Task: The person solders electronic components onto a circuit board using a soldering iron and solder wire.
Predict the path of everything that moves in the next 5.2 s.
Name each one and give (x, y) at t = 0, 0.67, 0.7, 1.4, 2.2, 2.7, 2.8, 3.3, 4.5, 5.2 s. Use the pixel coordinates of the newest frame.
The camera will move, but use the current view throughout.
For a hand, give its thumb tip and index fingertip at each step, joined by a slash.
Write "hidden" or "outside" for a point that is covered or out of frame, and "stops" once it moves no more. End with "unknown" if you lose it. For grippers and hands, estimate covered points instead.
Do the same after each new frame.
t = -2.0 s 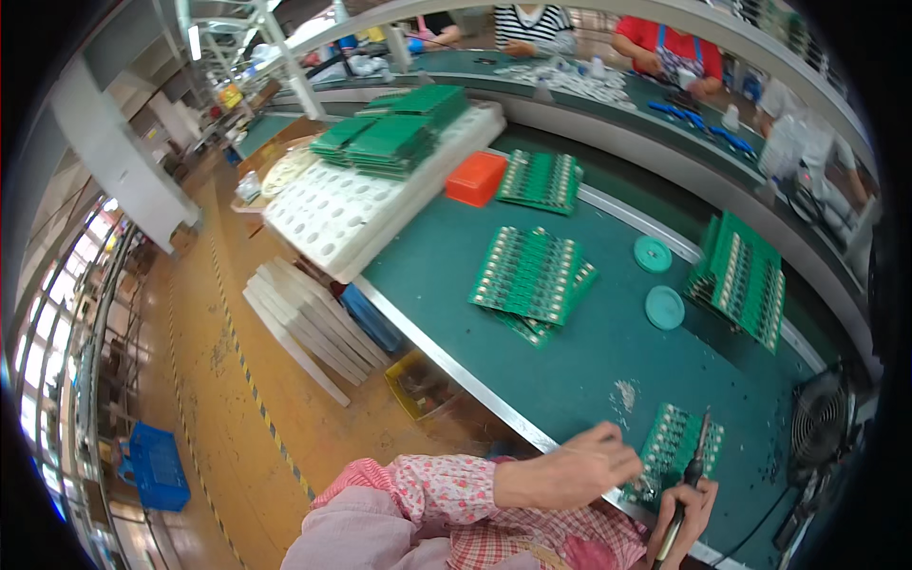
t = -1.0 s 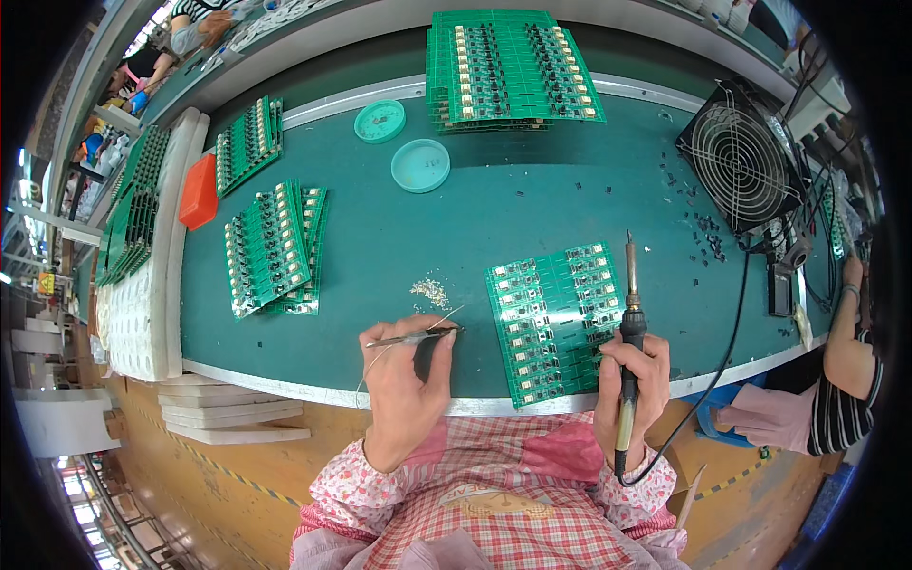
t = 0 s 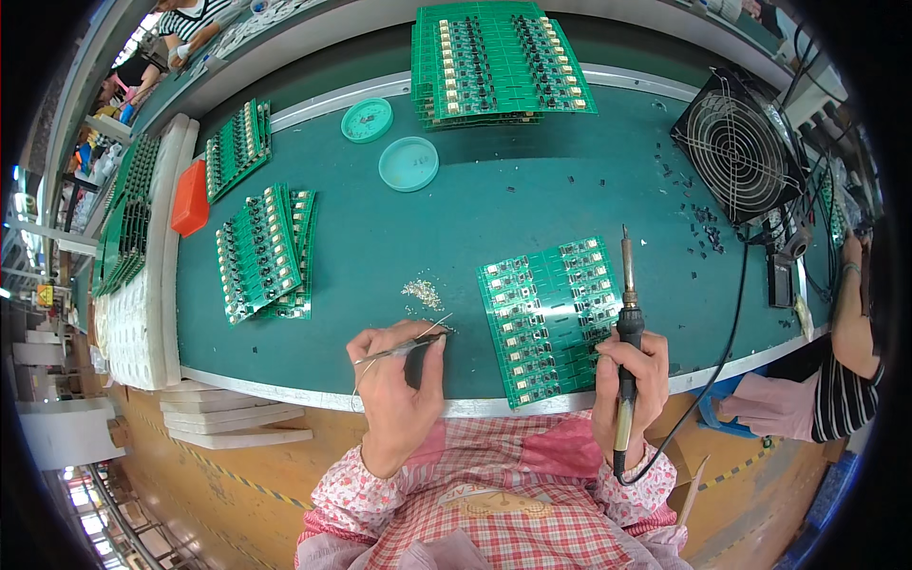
soldering iron: (628, 345) (630, 345) (630, 345) (627, 357) (624, 370) (622, 404) (618, 404) (615, 404) (602, 404) (582, 339)
metal tweezers: (405, 346) (407, 344) (408, 344) (455, 347) (465, 347) (467, 347) (468, 346) (468, 345) (470, 347) (402, 336)
thin solder wire: (395, 348) (397, 345) (398, 345) (436, 352) (444, 353) (446, 351) (446, 350) (446, 350) (447, 351) (391, 336)
green circuit board panel: (549, 319) (549, 319) (549, 319) (549, 319) (549, 319) (549, 319) (549, 319) (549, 319) (549, 319) (547, 300)
left hand: (434, 344)/(432, 332) (433, 343)/(435, 334) (434, 343)/(436, 334) (483, 349)/(486, 335) (487, 346)/(492, 334) (487, 346)/(493, 333) (487, 346)/(493, 333) (487, 346)/(493, 333) (492, 345)/(495, 333) (440, 339)/(439, 324)
right hand: (597, 357)/(604, 344) (597, 358)/(605, 344) (597, 357)/(605, 345) (594, 358)/(610, 346) (592, 362)/(606, 349) (601, 416)/(609, 400) (596, 414)/(604, 397) (592, 414)/(601, 400) (574, 408)/(580, 394) (543, 369)/(570, 317)

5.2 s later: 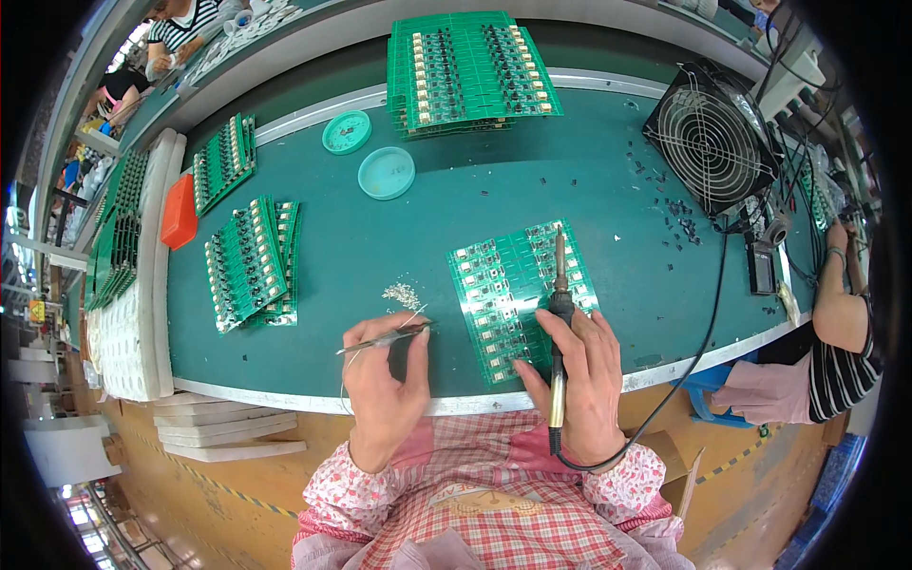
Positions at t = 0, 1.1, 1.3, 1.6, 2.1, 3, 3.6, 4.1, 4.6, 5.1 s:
soldering iron: (560, 335) (572, 341) (573, 342) (574, 342) (573, 343) (582, 358) (595, 388) (588, 391) (582, 383) (570, 400)
metal tweezers: (383, 339) (395, 350) (395, 346) (393, 348) (395, 347) (438, 343) (439, 343) (440, 342) (441, 342) hidden
thin solder wire: (373, 339) (384, 353) (381, 349) (381, 351) (384, 350) (421, 348) (422, 346) (422, 347) (423, 347) hidden
left hand: (421, 341)/(419, 326) (419, 345)/(423, 334) (419, 342)/(423, 331) (420, 344)/(419, 332) (422, 343)/(422, 336) (461, 339)/(467, 328) (462, 340)/(466, 327) unknown
right hand: (523, 367)/(546, 313) (535, 361)/(558, 319) (535, 361)/(558, 319) (536, 362)/(559, 319) (536, 362)/(558, 320) (551, 365)/(568, 339) (572, 392)/(579, 372) (571, 407)/(569, 384) (560, 385)/(559, 372) (538, 396)/(542, 381)

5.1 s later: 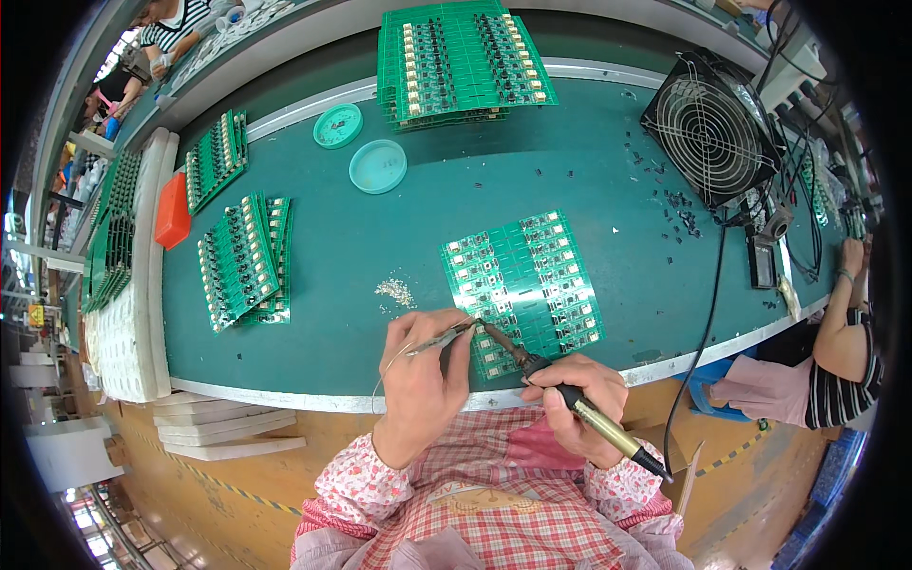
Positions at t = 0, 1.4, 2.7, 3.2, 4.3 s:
soldering iron: (567, 395) (566, 321) (576, 332) (577, 337) (579, 400)
metal tweezers: hidden (369, 334) (384, 341) (427, 344) (432, 342)
thin solder wire: hidden (358, 338) (373, 344) (411, 350) (413, 348)
green circuit board panel: (520, 292) (502, 279) (510, 282) stops
right hand: (535, 391)/(538, 376) (525, 347)/(553, 299) (534, 351)/(563, 308) (535, 352)/(564, 312) (560, 414)/(562, 392)

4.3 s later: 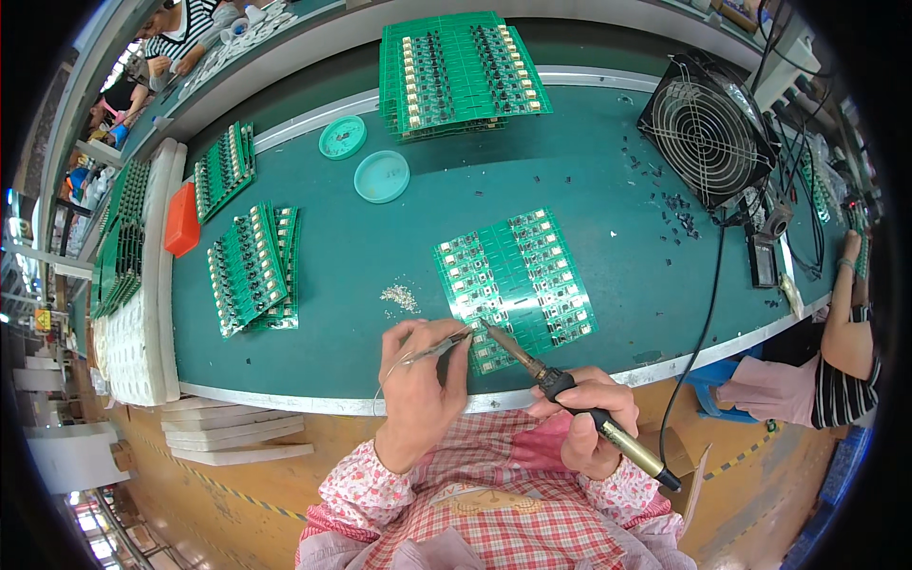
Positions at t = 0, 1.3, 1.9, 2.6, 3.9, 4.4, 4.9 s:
soldering iron: (579, 402) (570, 393) (589, 393) (528, 384) (600, 340) stops
metal tweezers: (436, 348) (439, 348) (439, 347) (451, 444) (374, 344) (381, 336) (419, 357)
thin solder wire: (418, 353) (419, 355) (420, 353) (390, 424) (364, 344) (375, 336) (406, 358)
left hand: (459, 343)/(461, 332) (463, 346)/(464, 334) (460, 343)/(462, 334) (441, 411)/(463, 397) (400, 339)/(402, 328) (402, 336)/(405, 330) (452, 357)/(451, 347)
right hand: (560, 416)/(562, 394) (542, 389)/(541, 377) (565, 394)/(562, 383) (497, 421)/(500, 400) (566, 353)/(572, 338) stops

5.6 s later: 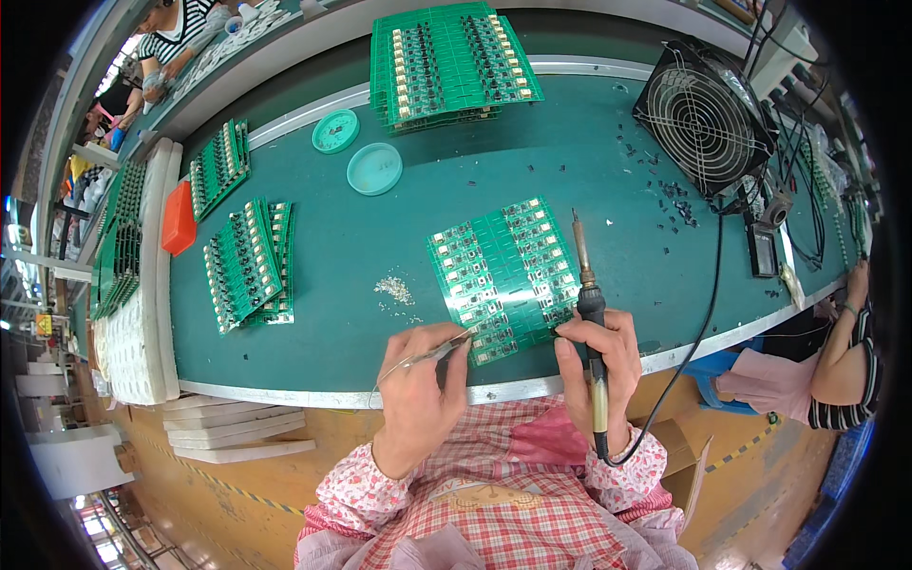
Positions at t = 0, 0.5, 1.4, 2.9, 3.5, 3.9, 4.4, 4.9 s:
soldering iron: (593, 331) (598, 356) (597, 357) (582, 402) (577, 394) (571, 395) (577, 396) (555, 331)
metal tweezers: (433, 352) (408, 361) (404, 357) (432, 358) (434, 357) (435, 357) (438, 356) (428, 359)
left hand: (457, 350)/(461, 336) (435, 353)/(435, 343) (438, 355)/(437, 342) (456, 352)/(455, 337) (459, 350)/(457, 338) (459, 351)/(460, 337) (460, 350)/(461, 337) (451, 352)/(450, 341)
right hand: (552, 344)/(565, 328) (565, 359)/(574, 347) (570, 358)/(579, 345) (566, 415)/(572, 397) (550, 392)/(553, 378) (541, 394)/(544, 381) (546, 402)/(548, 384) (522, 361)/(535, 314)

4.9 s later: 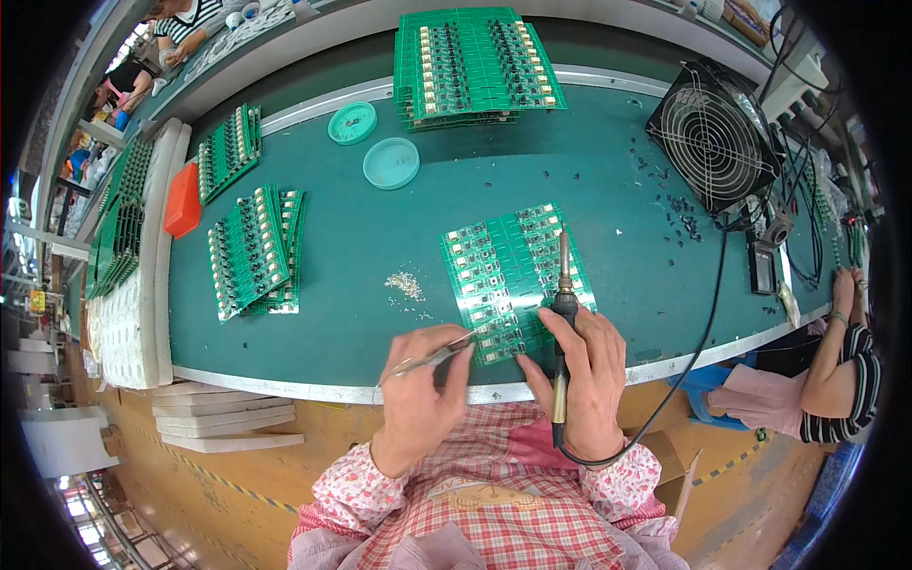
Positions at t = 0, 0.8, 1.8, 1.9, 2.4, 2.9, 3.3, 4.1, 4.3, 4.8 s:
soldering iron: (563, 335) (571, 331) (575, 333) (580, 342) (590, 373) (595, 384) (589, 404) (581, 404) (576, 399) (573, 400)
metal tweezers: (436, 356) (382, 329) (383, 329) (388, 339) (436, 353) (440, 353) stops
thin solder wire: (435, 353) (372, 331) (376, 332) (381, 338) (419, 358) stops
left hand: (459, 350)/(459, 339) (409, 327)/(408, 317) (411, 329)/(410, 318) (418, 334)/(418, 323) (462, 350)/(464, 338) stops
right hand: (528, 363)/(545, 317) (537, 351)/(557, 310) (542, 351)/(559, 315) (546, 352)/(564, 321) (563, 373)/(573, 354) (574, 388)/(581, 369) (579, 418)/(579, 399) (566, 408)/(570, 395) (552, 395)/(553, 384) (547, 396)/(548, 384)

